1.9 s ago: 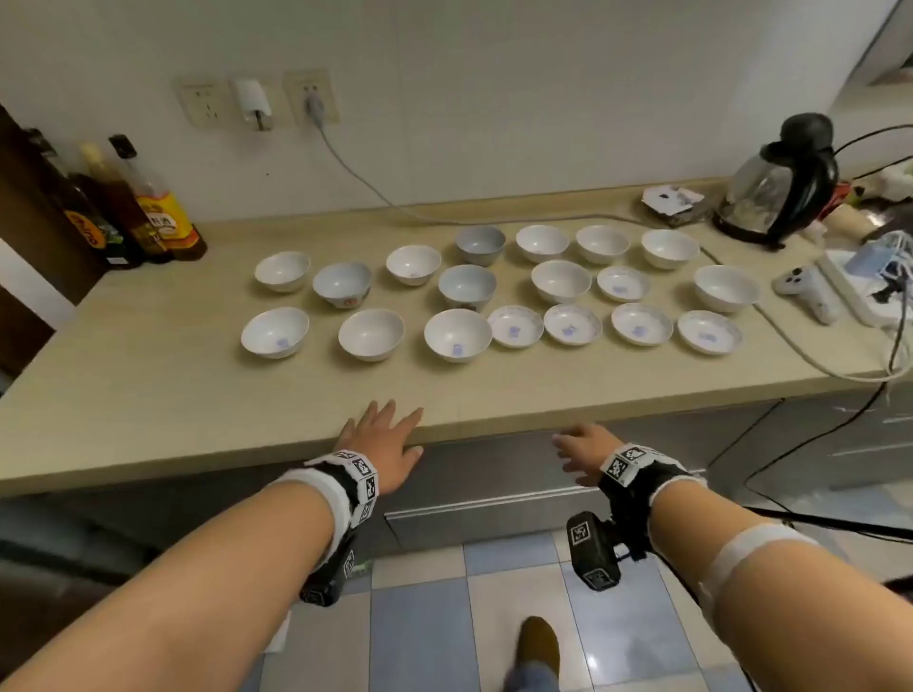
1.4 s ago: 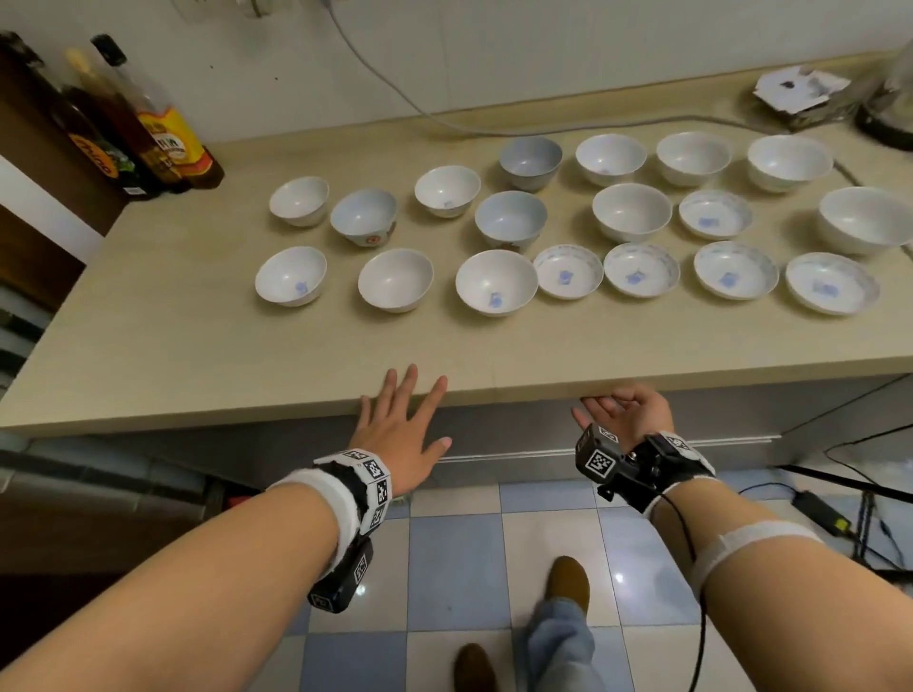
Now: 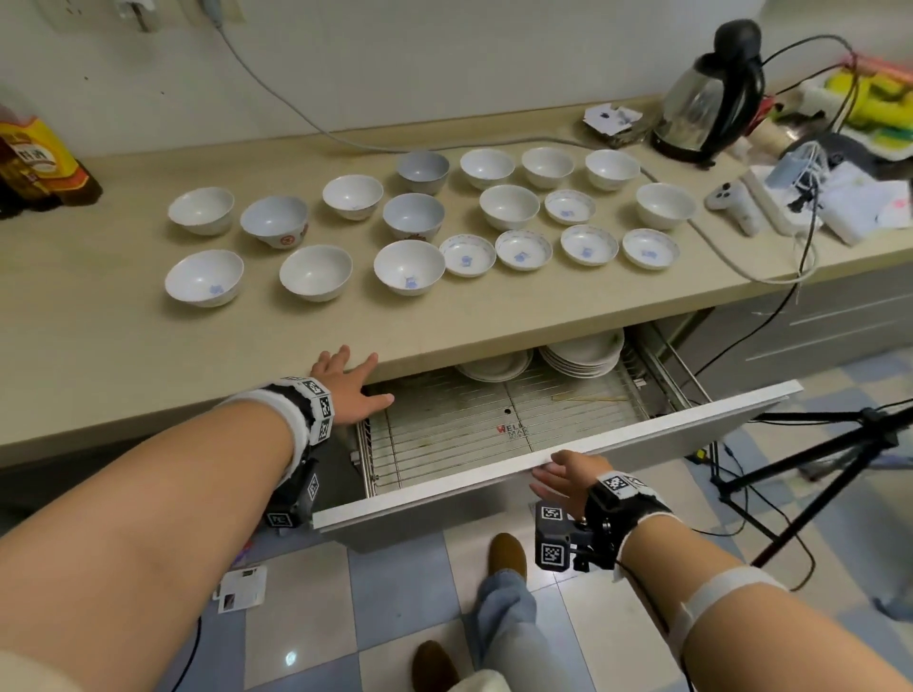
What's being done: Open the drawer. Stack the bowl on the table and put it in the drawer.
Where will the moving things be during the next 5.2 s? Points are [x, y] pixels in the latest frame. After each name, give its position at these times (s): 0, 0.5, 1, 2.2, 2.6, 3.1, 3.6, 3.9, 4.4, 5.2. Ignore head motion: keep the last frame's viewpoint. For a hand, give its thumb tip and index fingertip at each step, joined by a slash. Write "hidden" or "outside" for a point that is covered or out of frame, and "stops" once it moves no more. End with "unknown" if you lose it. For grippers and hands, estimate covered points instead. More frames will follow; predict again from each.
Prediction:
drawer with wire rack: [531, 435] [514, 420] [514, 420] [514, 420] [514, 420] [514, 420] [514, 420] [514, 420] [514, 420] [545, 443]
white bowl with blue mark: [204, 278] [204, 278] [204, 272] [313, 261] [318, 262] [340, 260] [350, 276] [351, 290] [382, 384] hidden
plain white bowl: [315, 273] [315, 273] [315, 273] [315, 273] [331, 277] [347, 275] [348, 275] [352, 288] [392, 383] hidden
white bowl with blue mark: [408, 267] [408, 267] [400, 262] [414, 194] [413, 205] [391, 194] [341, 244] [341, 260] [360, 357] [422, 424]
pale blue bowl: [414, 215] [414, 215] [414, 215] [414, 215] [417, 226] [393, 218] [346, 265] [348, 282] [377, 382] hidden
left hand: [391, 395]/[372, 354] [299, 339]/[294, 347] [208, 299]/[195, 304] [282, 277]/[292, 271] [295, 282]/[295, 270] [315, 268]/[318, 261] [333, 256]/[327, 260] [325, 282]/[327, 272] [290, 383]/[315, 395] [365, 479]/[370, 485]
right hand: [551, 461]/[545, 467] [445, 299]/[449, 288] [415, 275]/[439, 254] [436, 195]/[440, 190] [437, 198]/[437, 194] [422, 198]/[419, 193] [366, 235]/[369, 233] [363, 252]/[364, 255] [389, 348]/[358, 351] [450, 419]/[432, 419]

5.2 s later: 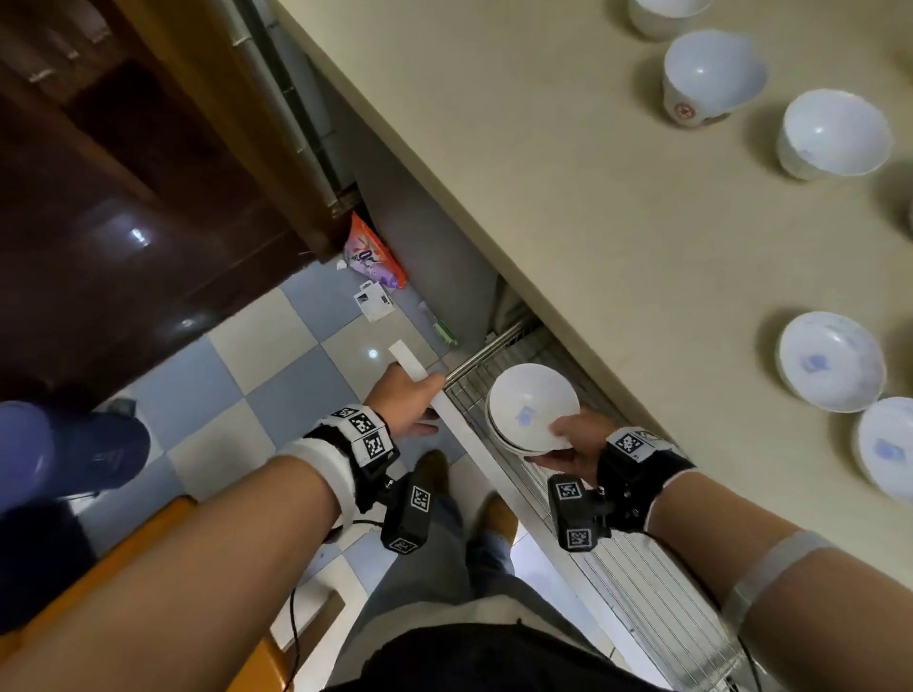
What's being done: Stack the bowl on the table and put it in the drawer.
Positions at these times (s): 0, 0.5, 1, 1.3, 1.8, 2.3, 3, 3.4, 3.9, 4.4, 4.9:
drawer with wire rack: [592, 556] [562, 515] [554, 502] [552, 510] [630, 404] stops
white bowl with blue mark: [534, 407] [494, 408] [481, 404] [482, 403] [492, 396] stops
small white bowl: [666, 14] [666, 14] [666, 14] [666, 14] [666, 14] [666, 14] [667, 1] [730, 30] [827, 128] [821, 137] [785, 172]
pale blue bowl with red emblem: [712, 76] [712, 76] [712, 76] [712, 76] [712, 76] [712, 76] [708, 76] [829, 65] outside outside outside
white bowl with blue mark: [835, 134] [835, 134] [835, 134] [835, 134] [835, 134] [835, 134] [835, 134] [835, 134] [835, 134] [810, 163] [778, 195]
grey-blue bowl: outside outside outside outside outside outside outside outside outside outside [890, 214]
left hand: [441, 381]/[440, 387] [427, 390]/[427, 389] [427, 386]/[422, 380] [429, 387]/[422, 387] [403, 282]/[393, 286] [556, 106]/[550, 112] outside [685, 9]/outside [797, 101]/[801, 101] [796, 124]/[811, 110] [758, 154]/[776, 138]
right hand: [553, 439]/[547, 415] [508, 427]/[503, 403] [494, 417]/[494, 398] [501, 408]/[501, 399] [491, 347]/[471, 345] [675, 199]/[667, 203] [712, 95]/[728, 107] [833, 101]/[850, 103] unknown

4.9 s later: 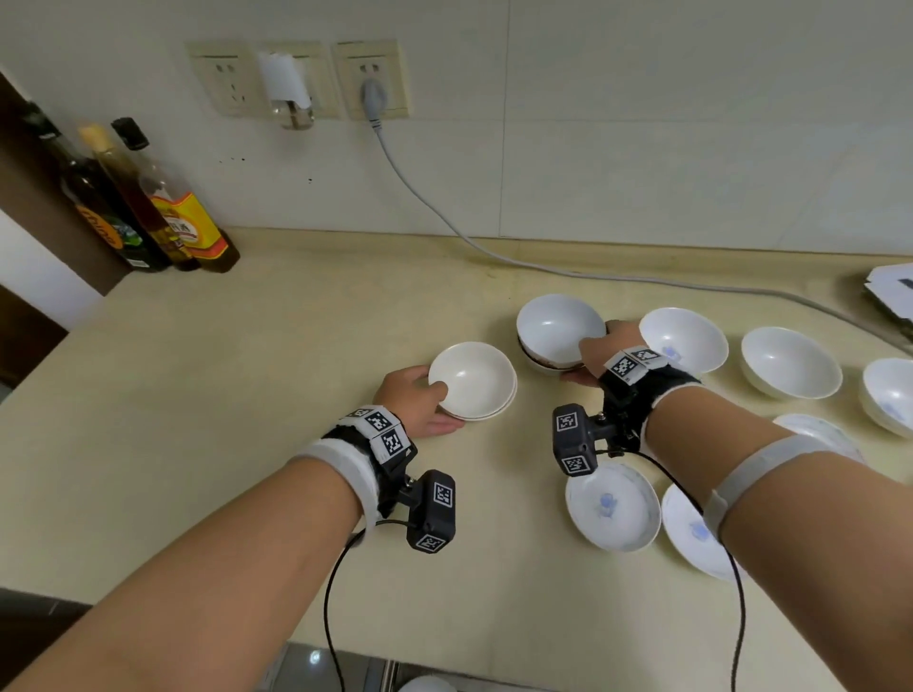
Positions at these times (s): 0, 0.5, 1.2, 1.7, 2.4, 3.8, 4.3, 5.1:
drawer with wire rack: [492, 683] [492, 683] [492, 683] [492, 683] outside outside outside outside
small white bowl: [472, 378] [414, 422] [405, 464] [390, 532] outside hidden hidden hidden
pale blue bowl with red emblem: [561, 330] [491, 355] [415, 410] [397, 463] outside outside outside outside
white bowl with blue mark: [478, 411] [418, 460] [403, 475] [390, 546] outside hidden hidden hidden
grey-blue bowl: [549, 364] [475, 397] [406, 453] [393, 517] outside hidden hidden hidden
left hand: [442, 398]/[445, 371] [381, 449]/[394, 415] [383, 436]/[383, 417] [343, 512]/[360, 461] outside outside outside outside
right hand: [580, 348]/[591, 339] [524, 384]/[529, 347] [440, 420]/[436, 397] [413, 493]/[415, 470] outside outside outside outside

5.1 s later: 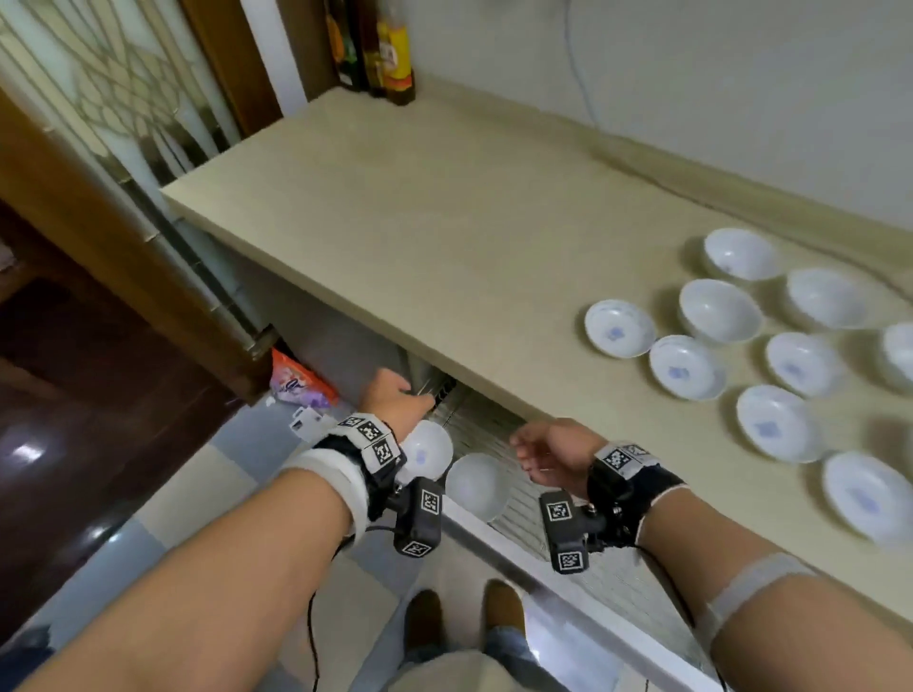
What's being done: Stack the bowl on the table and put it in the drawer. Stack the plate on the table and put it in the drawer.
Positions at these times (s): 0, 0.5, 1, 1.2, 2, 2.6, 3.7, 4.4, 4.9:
plain white bowl: [720, 311] [720, 311] [726, 311] [738, 316] [753, 244] [754, 249] [869, 272] [865, 273] [787, 235]
white bowl with blue mark: [740, 254] [740, 254] [740, 254] [740, 254] [738, 275] [741, 279] [842, 302] [834, 305] [735, 358]
plain white bowl: [826, 298] [826, 298] [826, 298] [826, 298] [826, 298] [826, 298] [824, 320] [816, 322] [710, 378]
white bowl with blue mark: [899, 354] [899, 354] [899, 354] [899, 354] [894, 380] [912, 340] [807, 324] [798, 325] [692, 374]
plain white bowl: hidden outside outside outside outside outside [877, 293] [870, 298] [768, 364]
left hand: [431, 400]/[408, 390] [640, 322]/[636, 313] [692, 313]/[680, 307] [702, 304]/[705, 296] [730, 252]/[721, 237] [724, 257]/[719, 245] [830, 271]/[831, 263] [834, 274]/[829, 263] [750, 233]/[755, 199]
right hand: [517, 441]/[518, 447] [839, 390]/[829, 389] outside outside outside outside outside/[892, 293] [885, 289]/[868, 295] [814, 243]/[799, 236]

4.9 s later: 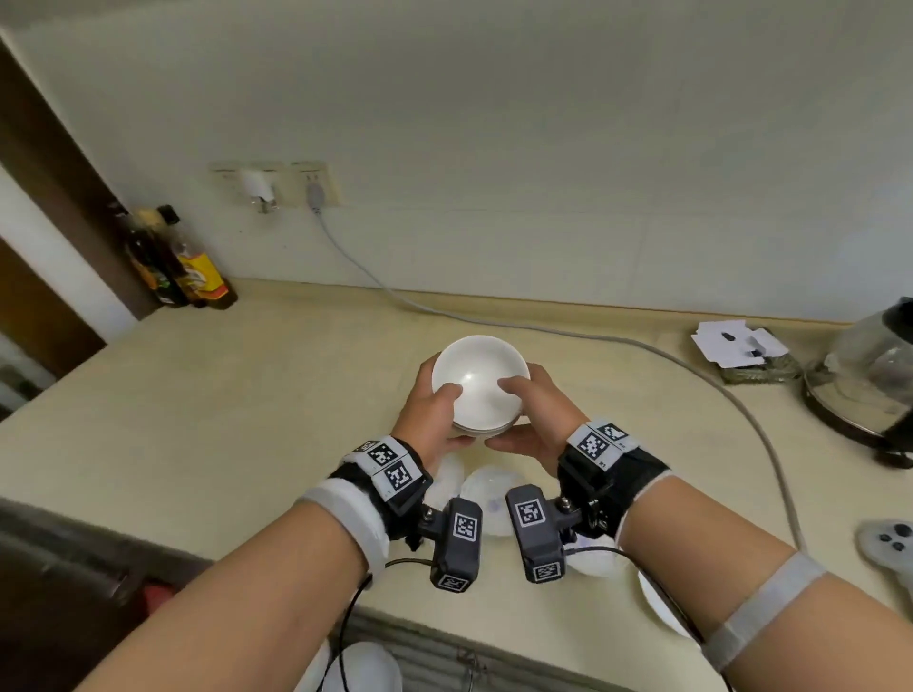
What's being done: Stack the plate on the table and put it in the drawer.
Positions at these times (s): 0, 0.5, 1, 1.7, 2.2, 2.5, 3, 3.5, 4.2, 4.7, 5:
drawer with wire rack: [456, 666] [456, 666] outside outside outside outside outside outside stops
plain white bowl: [481, 381] [332, 641] outside outside outside outside outside stops
white bowl with blue mark: [504, 492] [334, 675] outside hidden hidden hidden hidden hidden hidden hidden hidden
plain white bowl: [500, 515] outside outside hidden hidden hidden hidden hidden hidden hidden hidden
white bowl with blue mark: [501, 510] outside outside hidden hidden hidden hidden hidden hidden hidden hidden
plain white bowl: [503, 502] [334, 690] outside hidden hidden hidden hidden hidden hidden hidden hidden
small blue-patterned plate: [492, 499] [492, 499] [492, 499] [492, 499] [492, 499] [492, 499] [492, 499] [492, 499] [495, 504] [430, 464] [424, 466]
small blue-patterned plate: [663, 602] [663, 602] [663, 602] [663, 602] [663, 602] [663, 602] [663, 602] [663, 602] [677, 529] [588, 530] [585, 530]
left hand: [455, 387]/[454, 354] [304, 649]/[290, 593] outside outside outside outside outside [450, 661]/[453, 674] [483, 542]/[488, 532] [405, 495]/[412, 486] [394, 490]/[389, 479]
right hand: [500, 384]/[502, 372] [352, 649]/[343, 611] outside outside outside outside outside [601, 668]/[597, 662] [717, 573]/[714, 549] [632, 546]/[625, 530] [621, 549]/[621, 537]

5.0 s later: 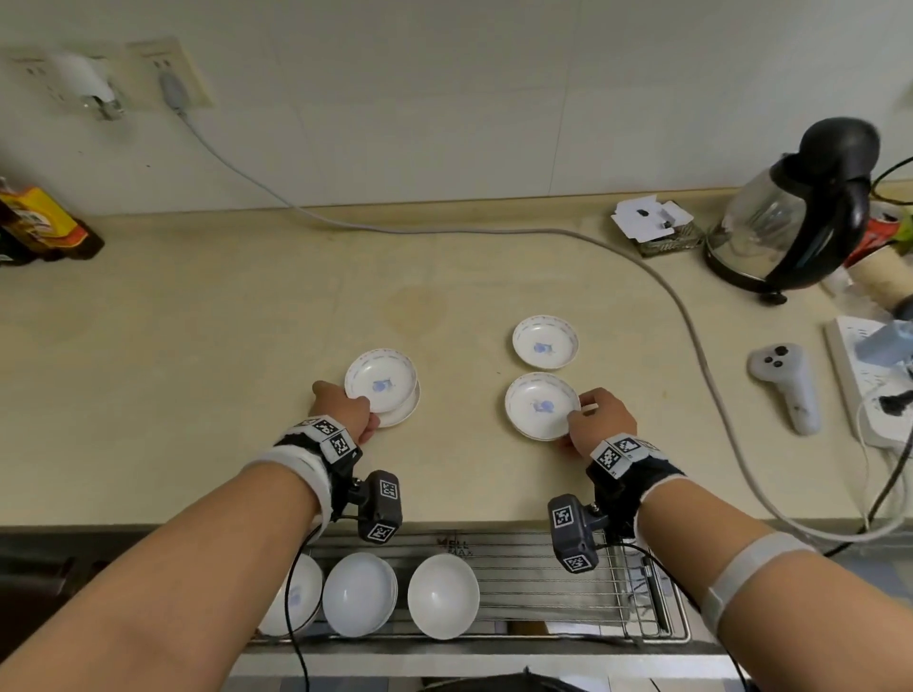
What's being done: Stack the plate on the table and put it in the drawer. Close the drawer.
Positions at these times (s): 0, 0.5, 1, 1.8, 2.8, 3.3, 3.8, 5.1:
drawer with wire rack: [471, 599] [471, 599] [471, 599] [471, 599] [468, 611] [487, 617] [471, 638] [431, 612]
small blue-patterned plate: [401, 411] [388, 402] [531, 333] hidden hidden hidden hidden hidden
small blue-patterned plate: [381, 381] [385, 393] [528, 325] [544, 341] [488, 568] [543, 579] [515, 587] [505, 608]
small blue-patterned plate: [542, 415] [549, 342] hidden hidden hidden hidden hidden hidden
small blue-patterned plate: [542, 405] [550, 333] [562, 346] hidden hidden hidden hidden hidden
small blue-patterned plate: [545, 342] [545, 342] [553, 361] hidden hidden hidden hidden hidden
left hand: [356, 409]/[348, 400] [355, 415]/[362, 392] [495, 340]/[500, 312] [522, 351]/[521, 329] [402, 616]/[362, 659] [404, 636]/[375, 654] [396, 650]/[385, 648] [370, 648]/[369, 654]
right hand: [575, 414]/[573, 405] [584, 349]/[579, 336] [570, 340]/[563, 334] [567, 345]/[569, 334] [509, 578]/[486, 569] [567, 583]/[549, 569] [533, 584]/[524, 570] [568, 567]/[559, 578]

